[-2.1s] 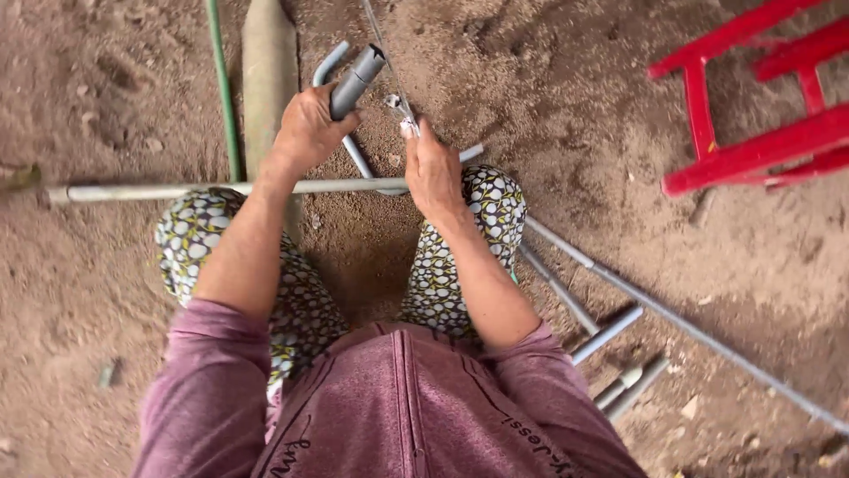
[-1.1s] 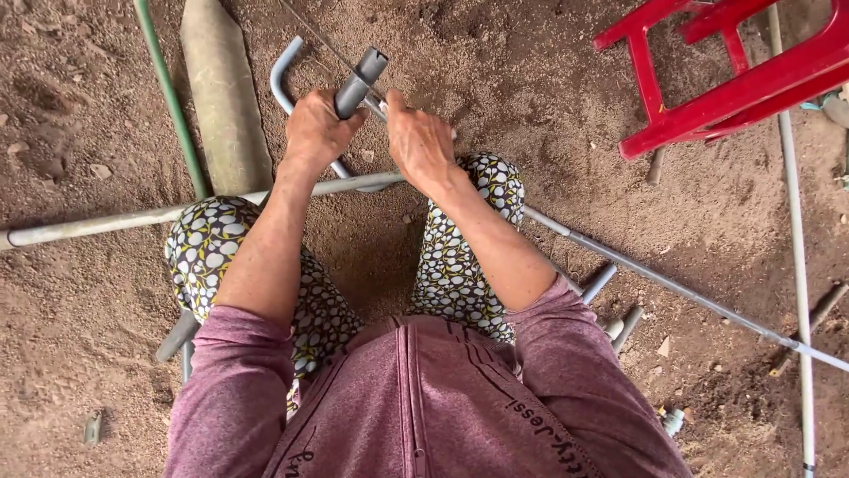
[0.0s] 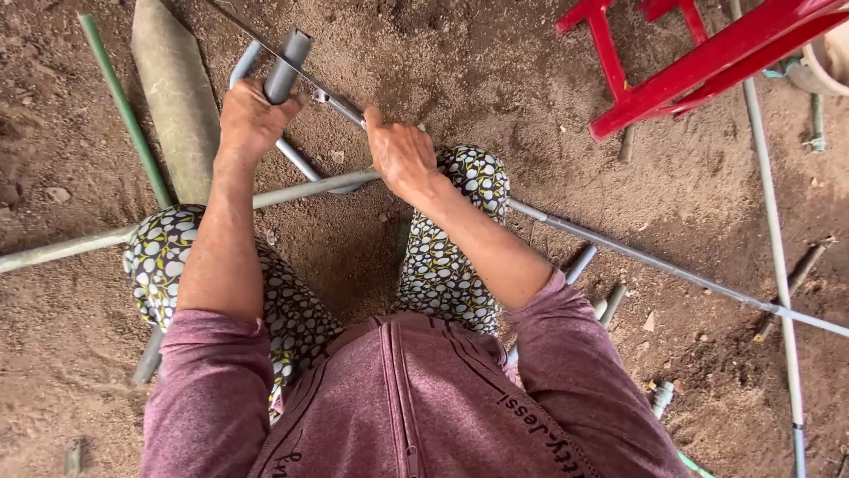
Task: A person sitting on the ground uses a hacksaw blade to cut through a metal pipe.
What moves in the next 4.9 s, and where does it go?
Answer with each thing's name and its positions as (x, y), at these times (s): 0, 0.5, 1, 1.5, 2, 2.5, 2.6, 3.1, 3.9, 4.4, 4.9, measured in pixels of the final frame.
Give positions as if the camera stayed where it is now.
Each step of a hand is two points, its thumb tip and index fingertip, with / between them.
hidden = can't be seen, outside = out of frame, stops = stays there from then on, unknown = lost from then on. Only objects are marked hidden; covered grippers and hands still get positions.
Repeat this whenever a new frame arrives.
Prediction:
gray pipe: (281, 80) (294, 88) (313, 95) (308, 98) (290, 85) (283, 84) (302, 97) (304, 97) (241, 183) (265, 144) (294, 98)
hacksaw blade: (280, 56) (275, 53) (279, 43) (273, 46) (302, 73) (304, 78) (304, 76) (315, 82) (332, 81) (337, 86) (342, 91)
left hand: (290, 98)/(279, 94) (309, 114)/(297, 111) (317, 119)/(304, 112) (313, 115)/(303, 115) (300, 111)/(290, 101) (289, 111)/(279, 94) (307, 124)/(296, 106) (309, 124)/(297, 113) (302, 90)/(292, 88) unknown
right hand: (370, 123)/(378, 123) (368, 117)/(364, 117) (357, 110)/(362, 104) (357, 110)/(360, 109) (375, 126)/(380, 122) (373, 126)/(382, 122) (370, 123)/(376, 121) (363, 124)/(369, 115) (365, 113)/(370, 122) (358, 94)/(360, 107) (355, 104)/(361, 98)

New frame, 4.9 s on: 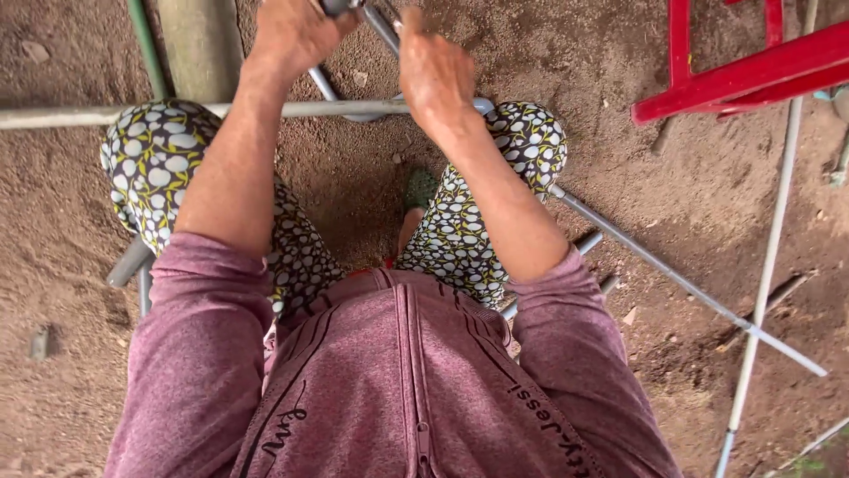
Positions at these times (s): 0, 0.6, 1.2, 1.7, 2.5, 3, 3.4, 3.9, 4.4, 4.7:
gray pipe: (334, 7) outside outside outside outside (305, 1) outside (310, 4) (318, 1) (342, 22)
hacksaw blade: (394, 11) outside outside outside outside outside outside outside outside outside
left hand: (357, 38)/(351, 15) (331, 8)/outside (327, 5)/outside outside (303, 17)/(287, 13) (312, 25)/(296, 10) (296, 22)/(284, 2) (305, 20)/(292, 4) (311, 21)/(301, 9) (338, 34)/(324, 34)
right hand: (406, 32)/(414, 25) (407, 38)/(415, 39) (407, 46)/(416, 39) (408, 55)/(416, 49) (397, 68)/(404, 63) (394, 57)/(398, 55) (397, 63)/(401, 48) (378, 36)/(379, 35) (384, 37)/(389, 33) (396, 51)/(399, 45)

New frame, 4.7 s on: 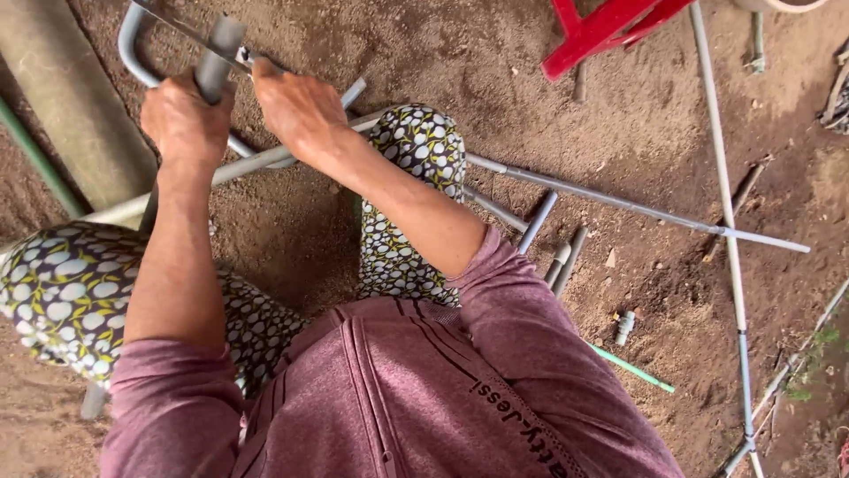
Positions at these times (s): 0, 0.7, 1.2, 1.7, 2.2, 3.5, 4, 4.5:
gray pipe: (212, 73) (171, 60) (193, 62) (195, 62) (192, 65) (216, 77) (199, 71) (176, 64)
hacksaw blade: (179, 27) (200, 50) (188, 40) (176, 29) (177, 36) (194, 39) (181, 38) (157, 33)
left hand: (213, 86)/(199, 89) (185, 77)/(167, 74) (194, 80)/(177, 76) (189, 73)/(175, 75) (199, 88)/(181, 77) (230, 104)/(222, 101) (206, 87)/(199, 89) (189, 81)/(175, 86)
right hand: (272, 87)/(272, 80) (291, 99)/(296, 93) (281, 89)/(286, 82) (271, 85)/(274, 75) (275, 90)/(277, 84) (276, 86)/(278, 77) (278, 94)/(285, 88) (280, 97)/(288, 93)

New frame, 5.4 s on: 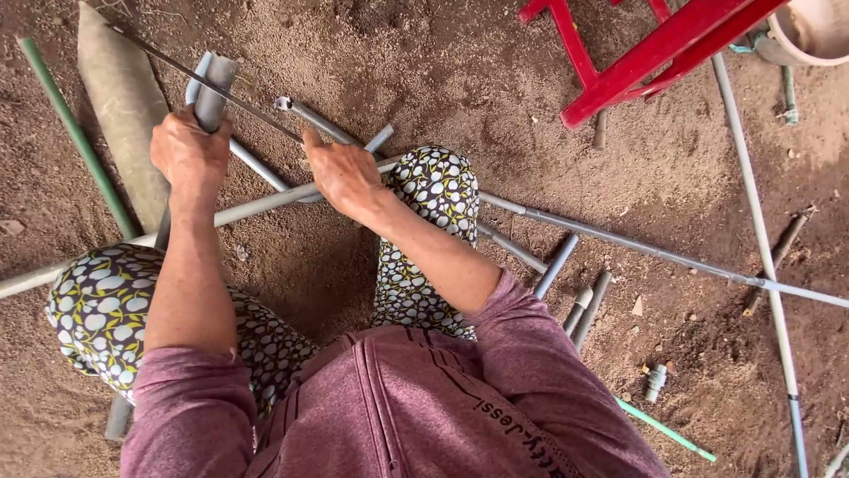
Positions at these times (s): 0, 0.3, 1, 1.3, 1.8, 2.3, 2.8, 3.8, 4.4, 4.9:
gray pipe: (211, 106) (238, 115) (219, 114) (226, 116) (233, 114) (246, 125) (248, 128) (251, 124) (274, 124) (269, 123)
hacksaw blade: (206, 84) (196, 70) (211, 91) (217, 92) (237, 100) (242, 102) (244, 108) (301, 72) (264, 88) (250, 91)
left hand: (222, 126)/(210, 124) (243, 134)/(231, 132) (226, 132)/(213, 129) (227, 134)/(211, 131) (238, 132)/(225, 123) (255, 148)/(244, 146) (242, 145)/(235, 141) (255, 137)/(235, 133) (271, 135)/(255, 138) (254, 138)/(248, 138)
right hand: (320, 145)/(316, 144) (306, 135)/(304, 135) (313, 150)/(316, 133) (310, 150)/(312, 130) (314, 148)/(315, 120) (316, 149)/(311, 125) (316, 153)/(316, 142) (323, 137)/(314, 144) (316, 137)/(319, 137) (308, 138)/(313, 140)

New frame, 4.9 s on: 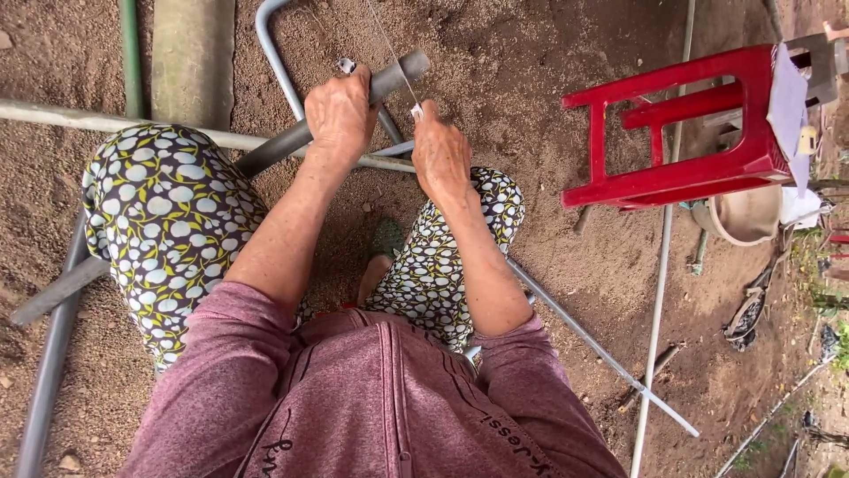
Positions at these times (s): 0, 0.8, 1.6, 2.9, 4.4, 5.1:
gray pipe: (382, 84) (335, 49) (331, 53) (340, 55) (351, 69) (363, 78)
hacksaw blade: (393, 50) (372, 60) (365, 61) (371, 58) (382, 74) (376, 58)
left hand: (361, 90)/(357, 87) (327, 67)/(321, 58) (327, 64)/(317, 59) (330, 71)/(323, 59) (350, 84)/(336, 66) (358, 99)/(350, 83)
right hand: (420, 116)/(422, 120) (412, 131)/(419, 139) (406, 129)/(411, 131) (411, 133)/(416, 126) (423, 148)/(427, 146) (413, 126)/(419, 126)

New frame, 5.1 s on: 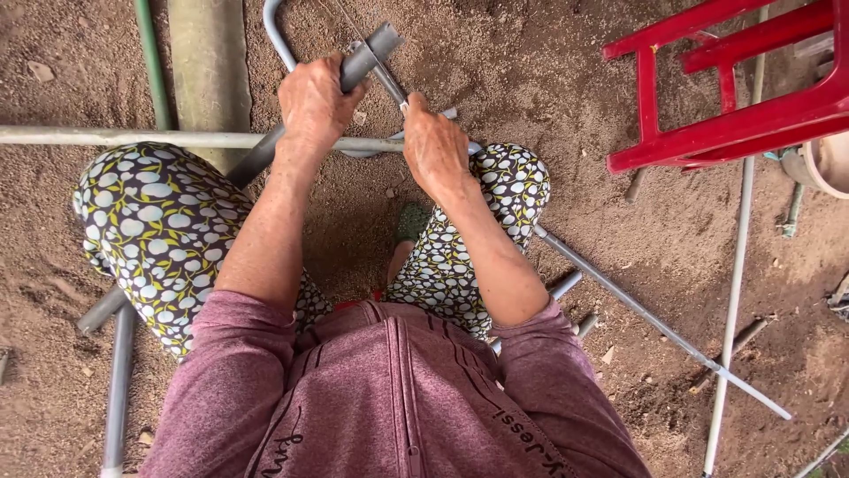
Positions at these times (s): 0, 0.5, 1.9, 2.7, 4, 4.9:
gray pipe: (356, 65) (360, 68) (336, 62) (335, 50) (352, 67) (306, 41)
left hand: (353, 88)/(343, 72) (349, 80)/(337, 74) (338, 87)/(330, 76) (356, 65)/(325, 65) (339, 68)/(330, 66) (304, 55)/(288, 51)
right hand: (411, 112)/(418, 111) (399, 96)/(404, 88) (401, 106)/(407, 102) (408, 112)/(414, 116) (399, 85)/(403, 79) (400, 116)/(408, 110)

